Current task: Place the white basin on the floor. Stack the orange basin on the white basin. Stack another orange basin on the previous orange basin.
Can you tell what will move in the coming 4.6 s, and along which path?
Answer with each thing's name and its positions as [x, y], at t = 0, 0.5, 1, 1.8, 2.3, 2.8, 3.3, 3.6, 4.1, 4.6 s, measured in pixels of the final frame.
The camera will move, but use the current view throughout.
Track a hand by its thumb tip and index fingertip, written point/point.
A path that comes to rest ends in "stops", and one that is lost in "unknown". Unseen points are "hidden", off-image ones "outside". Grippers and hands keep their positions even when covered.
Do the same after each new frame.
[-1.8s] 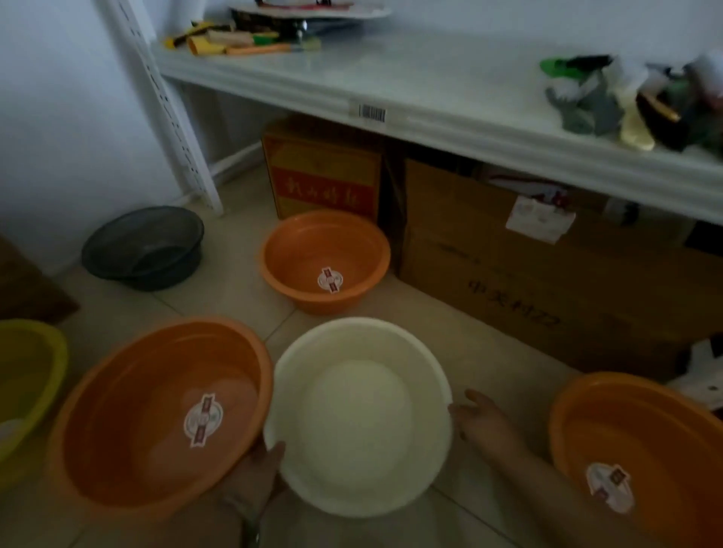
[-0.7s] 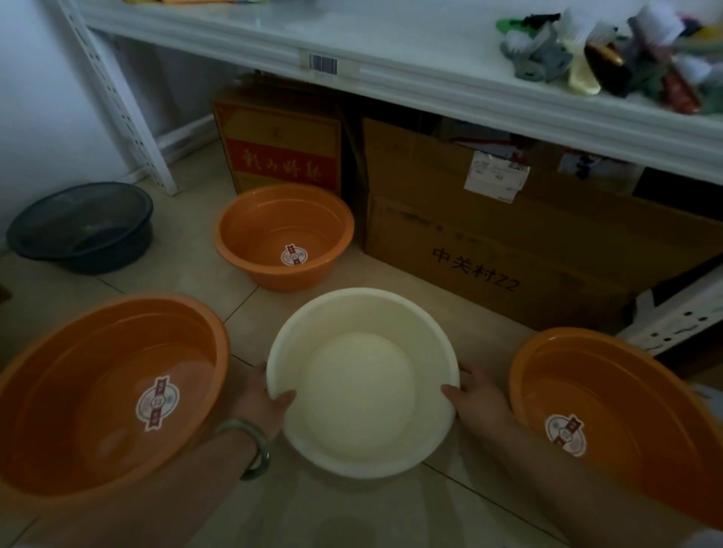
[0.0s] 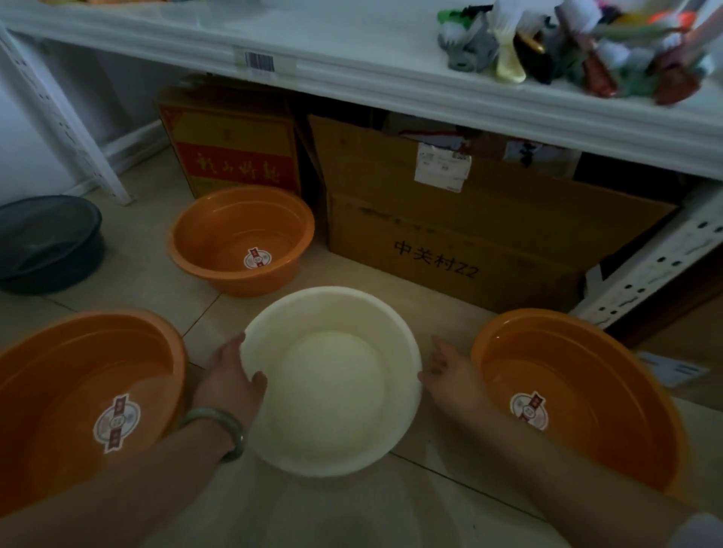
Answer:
orange plastic basin: [576, 401] [576, 401] [569, 410] [502, 316] [338, 351] [325, 374] [317, 372] [305, 385] stops
left hand: [263, 372]/[249, 335] [449, 350]/[443, 321] [488, 367]/[479, 351] [400, 282]/[392, 260] [242, 336]/[238, 329] [239, 370]/[237, 354] [235, 364]/[223, 341] [177, 364]/[181, 341] outside outside
right hand: [419, 370]/[432, 333] [576, 369]/[579, 341] [686, 432]/[698, 419] [619, 316]/[628, 303] [432, 321]/[429, 310] [407, 352]/[412, 334] [392, 347]/[421, 325] [366, 324]/[390, 287] [194, 320]/[203, 268] [154, 376]/[178, 333]

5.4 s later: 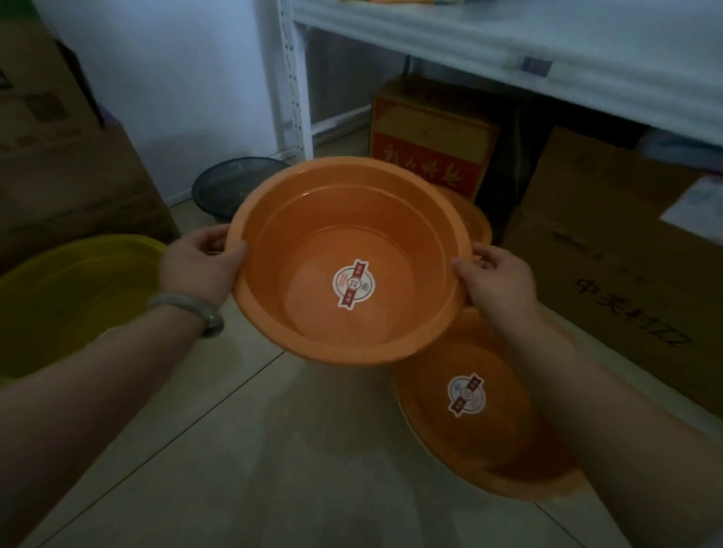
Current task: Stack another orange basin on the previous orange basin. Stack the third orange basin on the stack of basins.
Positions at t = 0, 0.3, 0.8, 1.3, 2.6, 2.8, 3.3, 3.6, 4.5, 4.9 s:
orange plastic basin: [348, 261] [473, 278] [500, 358] [478, 382] [349, 342] [345, 347] [336, 352] stops
orange plastic basin: [472, 220] [472, 220] [472, 220] [472, 220] [472, 220] [472, 220] [472, 220] [451, 174] [403, 133] [369, 252]
left hand: [244, 235]/[234, 222] [375, 241]/[366, 224] [422, 321]/[412, 308] [410, 347]/[398, 332] [275, 293]/[273, 284] [282, 285]/[269, 273] [368, 215]/[347, 207] [374, 225]/[366, 238] [313, 170]/[319, 161] [273, 243]/[263, 224]
right hand: [450, 259]/[467, 240] [590, 272]/[617, 265] [627, 368]/[638, 363] [588, 388]/[601, 375] [426, 316]/[437, 299] [435, 303]/[451, 277] [484, 230]/[501, 232] [470, 234]/[478, 239] [449, 180]/[454, 172] [445, 239]/[454, 213]

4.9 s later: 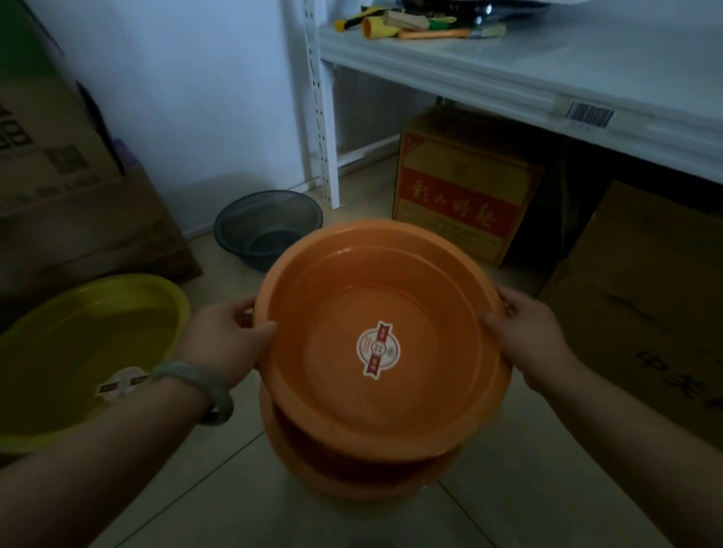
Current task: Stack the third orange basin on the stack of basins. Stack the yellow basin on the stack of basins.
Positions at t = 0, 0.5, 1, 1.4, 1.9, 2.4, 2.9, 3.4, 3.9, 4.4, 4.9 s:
orange plastic basin: [382, 339] [370, 384] [373, 393] [369, 346] [369, 346] [369, 346] [369, 346] [369, 346] [369, 346] [369, 346] hidden
yellow plastic basin: [88, 359] [88, 359] [88, 359] [88, 359] [88, 359] [106, 358] [107, 359] [118, 335] [218, 262] [362, 336] [374, 384]
left hand: [276, 316]/[269, 289] [271, 370]/[270, 349] [273, 388]/[276, 371] [253, 366]/[237, 348] [42, 365]/[30, 353] outside outside outside [55, 284]/[40, 255] [231, 327]/[221, 291] [273, 373]/[262, 339]
right hand: [476, 311]/[488, 277] [447, 351]/[446, 324] [442, 353]/[443, 330] [430, 352]/[458, 319] [286, 292]/[295, 254] [180, 323]/[189, 291] [172, 342]/[186, 327] [188, 331]/[194, 311] [299, 257]/[322, 226] [445, 316]/[457, 284] [450, 364]/[449, 334]

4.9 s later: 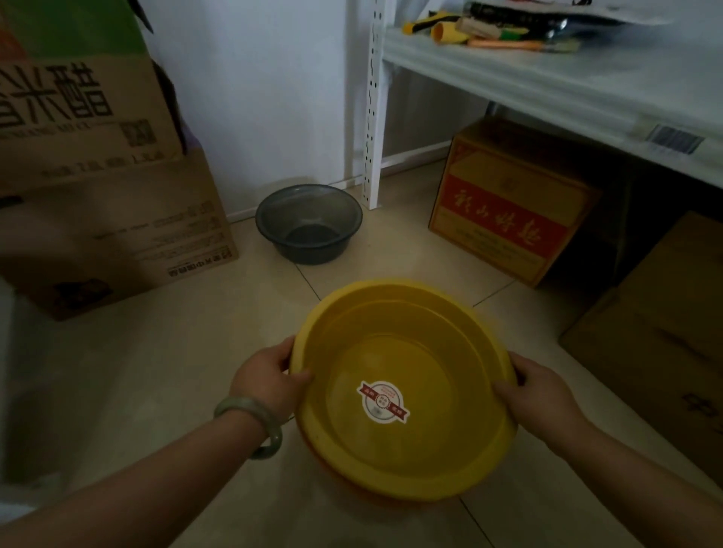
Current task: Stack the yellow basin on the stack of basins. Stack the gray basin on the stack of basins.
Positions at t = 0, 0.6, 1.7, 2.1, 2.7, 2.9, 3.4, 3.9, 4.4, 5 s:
yellow plastic basin: [403, 389] [396, 382] [406, 321] [404, 308] [422, 303] stops
gray translucent basin: [308, 223] [308, 223] [308, 223] [308, 223] [308, 223] [308, 223] [299, 200] [360, 163] [420, 254] [409, 292]
left hand: [311, 364]/[302, 329] [313, 358]/[301, 327] [343, 290]/[334, 270] [345, 268]/[341, 251] [273, 237]/[247, 248] [272, 223]/[247, 232] [265, 221]/[263, 221] [306, 180]/[311, 166] [364, 242]/[359, 232] [366, 281]/[355, 245]
right hand: [490, 379]/[488, 349] [476, 370]/[490, 328] [483, 307]/[495, 277] [476, 292]/[493, 267] [371, 209]/[370, 196] [350, 214]/[357, 198] [340, 209]/[343, 196] [416, 171]/[428, 155] [485, 256]/[490, 237] [465, 297]/[475, 267]

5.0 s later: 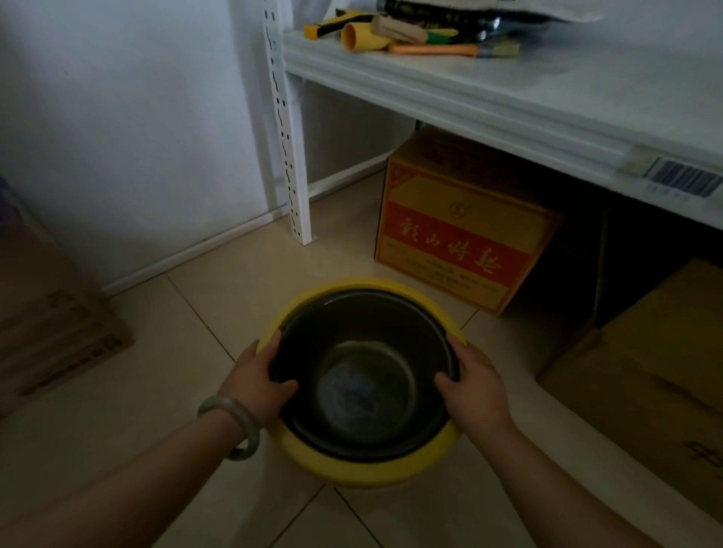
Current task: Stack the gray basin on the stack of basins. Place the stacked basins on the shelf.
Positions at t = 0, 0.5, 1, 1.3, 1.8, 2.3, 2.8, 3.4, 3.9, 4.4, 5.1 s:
white plastic basin: hidden hidden hidden hidden hidden [354, 471] [338, 381] [707, 40] outside outside outside
yellow plastic basin: [364, 390] [364, 390] [364, 390] [364, 390] [362, 383] [355, 354] [348, 196] outside outside outside outside
gray translucent basin: [364, 374] [362, 377] [362, 377] [362, 377] [361, 375] [355, 342] [354, 177] outside outside outside outside
left hand: [304, 381]/[284, 324] [292, 380]/[256, 322] [294, 369]/[268, 343] [291, 353]/[282, 368] [267, 353]/[276, 363] [236, 308]/[251, 320] [107, 35]/[172, 115] outside outside outside outside
right hand: [435, 374]/[439, 329] [422, 384]/[438, 374] [425, 381]/[437, 369] [423, 373]/[434, 366] [458, 363]/[445, 372] [475, 331]/[464, 342] [598, 157]/[540, 190] outside outside outside outside

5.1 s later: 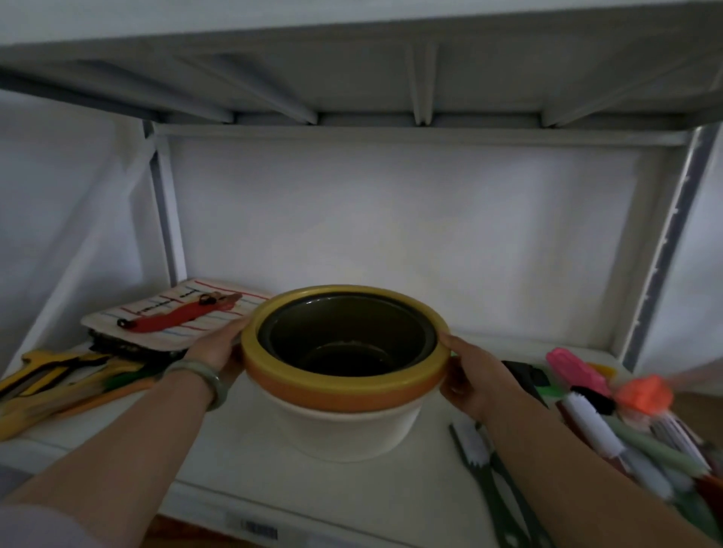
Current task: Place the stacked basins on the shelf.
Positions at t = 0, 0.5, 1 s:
left hand: [258, 313]/[267, 316] [259, 308]/[262, 310] [243, 305]/[241, 319]

